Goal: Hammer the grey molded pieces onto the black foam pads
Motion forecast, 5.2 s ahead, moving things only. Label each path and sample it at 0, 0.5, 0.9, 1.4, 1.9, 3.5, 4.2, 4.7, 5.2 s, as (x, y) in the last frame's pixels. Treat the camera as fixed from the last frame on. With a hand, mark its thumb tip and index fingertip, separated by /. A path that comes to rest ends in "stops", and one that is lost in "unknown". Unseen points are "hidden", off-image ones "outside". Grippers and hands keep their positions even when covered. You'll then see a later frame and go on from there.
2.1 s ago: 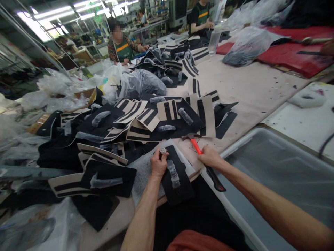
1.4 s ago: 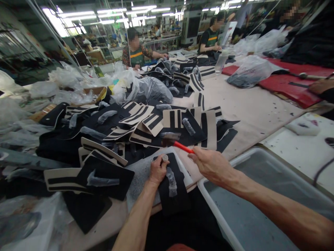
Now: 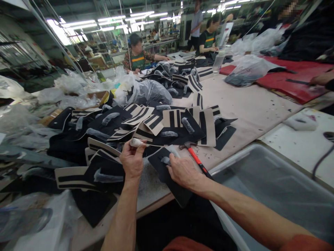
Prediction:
red and black claw hammer: (198, 162) (198, 162) (200, 164) (199, 168) (191, 158) (200, 163) stops
small white-wrapped punch tool: (137, 143) (159, 155) (161, 154) (162, 156) (164, 158) (142, 168) (142, 166) (141, 165) (158, 156)
black pad with grey handle: (171, 174) (173, 181) (173, 182) (173, 182) (173, 182) hidden hidden hidden hidden
black pad with grey handle: (106, 149) (106, 149) (106, 149) (106, 149) (106, 149) (106, 149) (104, 146) (179, 187) (168, 181)
left hand: (145, 144)/(140, 142) (163, 155)/(162, 153) (164, 155)/(164, 154) (165, 157)/(166, 155) (166, 160)/(168, 159) (146, 166)/(145, 167) (147, 167)/(145, 164) (148, 164)/(145, 164) (163, 156)/(162, 154)
right hand: (169, 166)/(171, 162) (173, 169)/(175, 165) (197, 165)/(200, 164) (193, 164)/(195, 167) (189, 158)/(195, 162) unknown

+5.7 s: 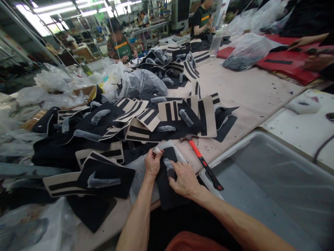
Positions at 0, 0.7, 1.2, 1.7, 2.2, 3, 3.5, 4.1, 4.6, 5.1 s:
red and black claw hammer: (202, 160) (202, 160) (205, 162) (193, 142) (197, 151) (203, 161) (203, 161) (203, 161) (205, 161) (191, 162)
small white-wrapped punch tool: (157, 151) (159, 150) (162, 152) (163, 153) (162, 153) (147, 140) (142, 147) (155, 154) (159, 155) (161, 157)
black pad with grey handle: (172, 177) (171, 176) (171, 178) (171, 178) (171, 178) (162, 173) (170, 177) (172, 181) stops
left hand: (162, 151)/(161, 150) (163, 153)/(163, 150) (164, 155)/(165, 151) (165, 155)/(165, 152) (165, 156)/(166, 152) (156, 141)/(152, 141) (148, 147)/(146, 146) (159, 155)/(158, 153) (162, 157)/(162, 154) (163, 159)/(164, 157)
right hand: (170, 178)/(170, 162) (175, 172)/(175, 160) (198, 160)/(199, 160) (190, 144)/(194, 148) (195, 152)/(198, 156) (163, 177)/(161, 177) (163, 174)/(164, 162) (180, 160)/(182, 154) (199, 158)/(201, 158) (186, 160)/(192, 162)

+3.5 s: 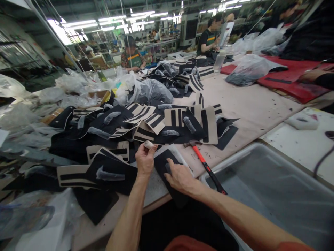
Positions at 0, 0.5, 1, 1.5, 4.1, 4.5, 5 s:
red and black claw hammer: (205, 164) (205, 164) (206, 164) (193, 160) (183, 156) (183, 156) (205, 160)
small white-wrapped punch tool: (149, 145) (160, 154) (163, 155) (165, 157) hidden (151, 156) (164, 153)
black pad with grey handle: (111, 174) (111, 174) (111, 174) (111, 174) (142, 148) (172, 179) (177, 180)
left hand: (155, 146)/(153, 145) (163, 155)/(162, 154) (166, 157)/(166, 155) (166, 160)/(168, 159) unknown
right hand: (166, 172)/(168, 162) (183, 161)/(184, 157) (201, 162)/(202, 162) (189, 160)/(193, 163) (142, 150)/(143, 130) (173, 177)/(171, 163) (197, 162)/(199, 155)

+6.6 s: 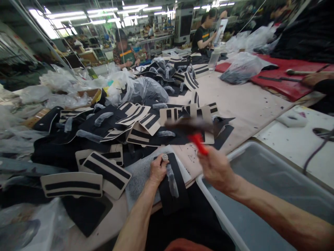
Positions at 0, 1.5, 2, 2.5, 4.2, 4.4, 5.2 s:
red and black claw hammer: (204, 150) (198, 166) (197, 164) (198, 161) (199, 164) stops
small white-wrapped punch tool: (164, 158) (157, 152) (160, 154) (164, 157) (138, 159) (135, 176) (115, 200)
black pad with grey handle: (173, 184) (172, 179) (173, 181) (173, 181) hidden (131, 59) hidden
black pad with grey handle and striped back: (107, 173) (107, 173) (107, 173) (107, 173) (107, 173) (107, 173) (102, 165)
left hand: (166, 160)/(168, 157) (162, 155)/(161, 153) (163, 155)/(164, 153) (166, 158)/(167, 155) (143, 156)/(142, 157) (139, 175)/(139, 177) (119, 196)/(119, 195)
right hand: (200, 154)/(201, 156) (166, 176)/(168, 168) (194, 165)/(196, 163) (192, 156)/(193, 163) unknown

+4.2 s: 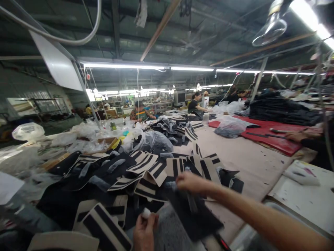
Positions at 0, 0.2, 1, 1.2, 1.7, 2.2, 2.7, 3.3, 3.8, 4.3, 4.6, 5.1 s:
red and black claw hammer: (223, 243) (223, 243) (223, 243) (223, 243) (223, 243) (223, 243) (223, 243) (223, 243) (223, 243) (218, 235) (197, 216) (196, 221)
small white-wrapped punch tool: (147, 214) (144, 238) outside outside (139, 222) (119, 225) (131, 213) (161, 216) (164, 216) (168, 218) (167, 217) (167, 221)
black pad with grey handle and striped back: (106, 229) (106, 229) (110, 217) (121, 214) outside outside outside outside outside outside stops
left hand: (153, 209)/(151, 211) (149, 237)/(147, 240) outside outside (143, 219)/(140, 218) (126, 218)/(120, 221) (139, 212)/(133, 210) (166, 217)/(164, 213) (167, 218)/(167, 214) (170, 222)/(171, 216) stops

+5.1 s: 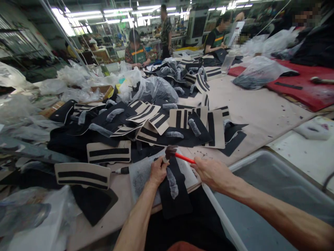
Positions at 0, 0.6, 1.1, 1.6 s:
red and black claw hammer: (193, 162) (204, 163) stops
small white-wrapped punch tool: (165, 160) (165, 158) (141, 147) (162, 158)
black pad with grey handle and striped back: (174, 186) (175, 185) (182, 187) (181, 185)
left hand: (167, 161)/(169, 158) (169, 161)/(167, 157) (150, 148)/(145, 146) (167, 159)/(165, 155)
right hand: (191, 163)/(195, 166) (179, 181)/(171, 178) (176, 174)/(176, 168) (181, 170)/(183, 164)

